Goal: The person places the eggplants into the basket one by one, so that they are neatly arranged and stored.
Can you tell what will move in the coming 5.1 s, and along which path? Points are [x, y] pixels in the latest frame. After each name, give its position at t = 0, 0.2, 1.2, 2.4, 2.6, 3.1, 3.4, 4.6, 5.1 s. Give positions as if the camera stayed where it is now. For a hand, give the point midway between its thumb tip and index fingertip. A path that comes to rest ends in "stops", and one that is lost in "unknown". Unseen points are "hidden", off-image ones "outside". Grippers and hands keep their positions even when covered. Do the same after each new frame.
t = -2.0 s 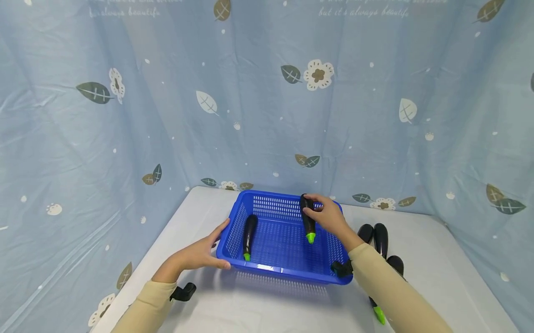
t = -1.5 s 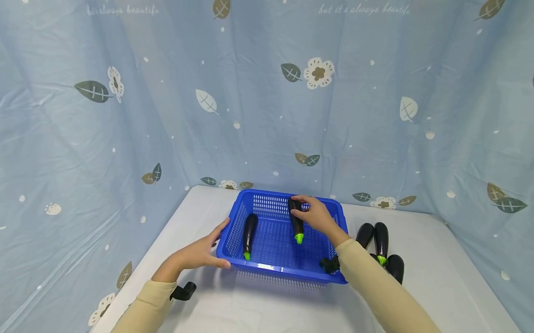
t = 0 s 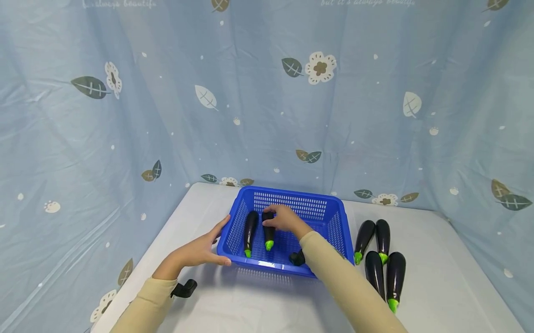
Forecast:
right hand: [261, 220] [259, 223] [261, 224] [276, 218] [279, 217] [288, 216] [292, 216] [314, 211] [327, 209]

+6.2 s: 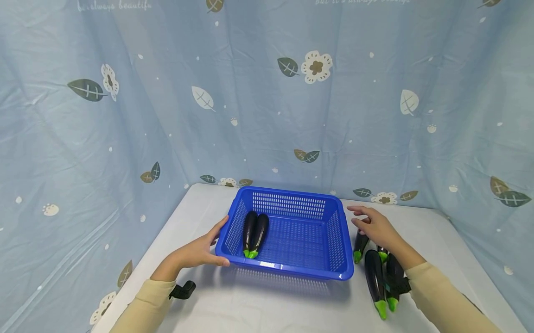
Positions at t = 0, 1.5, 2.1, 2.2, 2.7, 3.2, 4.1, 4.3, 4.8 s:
right hand: [351, 215] [371, 233] [380, 237] [381, 238] [387, 239] [394, 243] [400, 253] [400, 254] [398, 259]

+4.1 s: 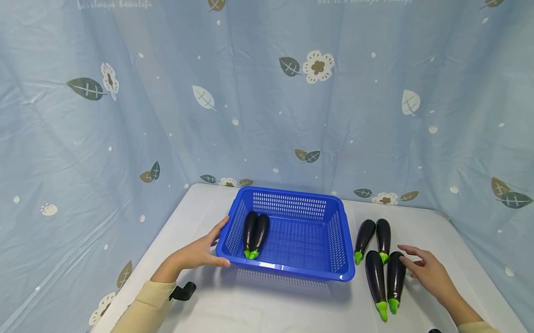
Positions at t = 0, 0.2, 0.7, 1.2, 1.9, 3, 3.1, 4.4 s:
dark purple eggplant with green stem: [395, 279] [395, 279] [395, 279] [395, 279] [397, 278] [399, 275] [399, 275] [391, 263]
right hand: [401, 254] [401, 255] [400, 259] [395, 260] [398, 259] [401, 254] [401, 254] [392, 243]

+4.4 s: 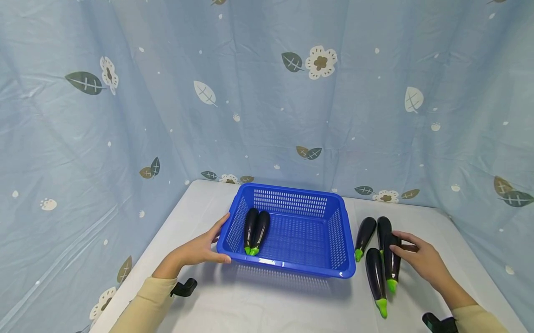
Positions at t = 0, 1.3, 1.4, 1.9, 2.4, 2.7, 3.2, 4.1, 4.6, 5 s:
dark purple eggplant with green stem: [392, 261] [379, 252] [378, 251] [373, 247] [369, 240] [367, 238] [364, 235] [355, 230] [347, 227] [340, 225]
right hand: [393, 241] [378, 233] [377, 232] [372, 227] [368, 220] [366, 218] [363, 215] [354, 210] [345, 207] [339, 205]

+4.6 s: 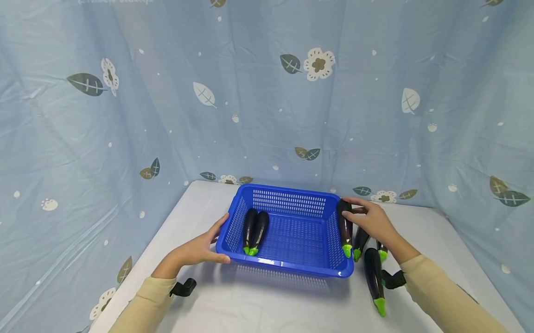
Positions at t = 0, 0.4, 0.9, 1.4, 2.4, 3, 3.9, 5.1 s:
dark purple eggplant with green stem: [345, 227] [338, 224] [328, 223] [320, 219] [302, 221] [294, 220] [283, 225] [275, 234]
right hand: [344, 206] [337, 205] [326, 203] [318, 200] [298, 204] [290, 202] [277, 209] [270, 220]

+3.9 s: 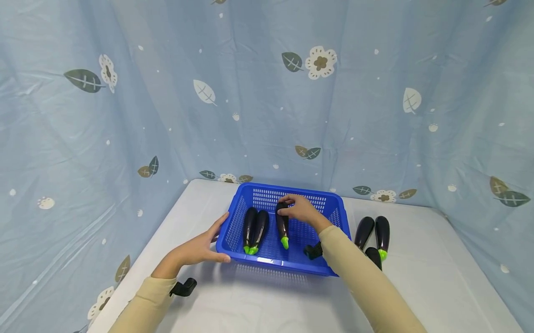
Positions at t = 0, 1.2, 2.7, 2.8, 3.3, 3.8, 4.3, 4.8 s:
dark purple eggplant with green stem: [283, 225] [275, 233] stops
right hand: [277, 209] [270, 220] [280, 215] [281, 214] [290, 212] [296, 209] [304, 206] [311, 205]

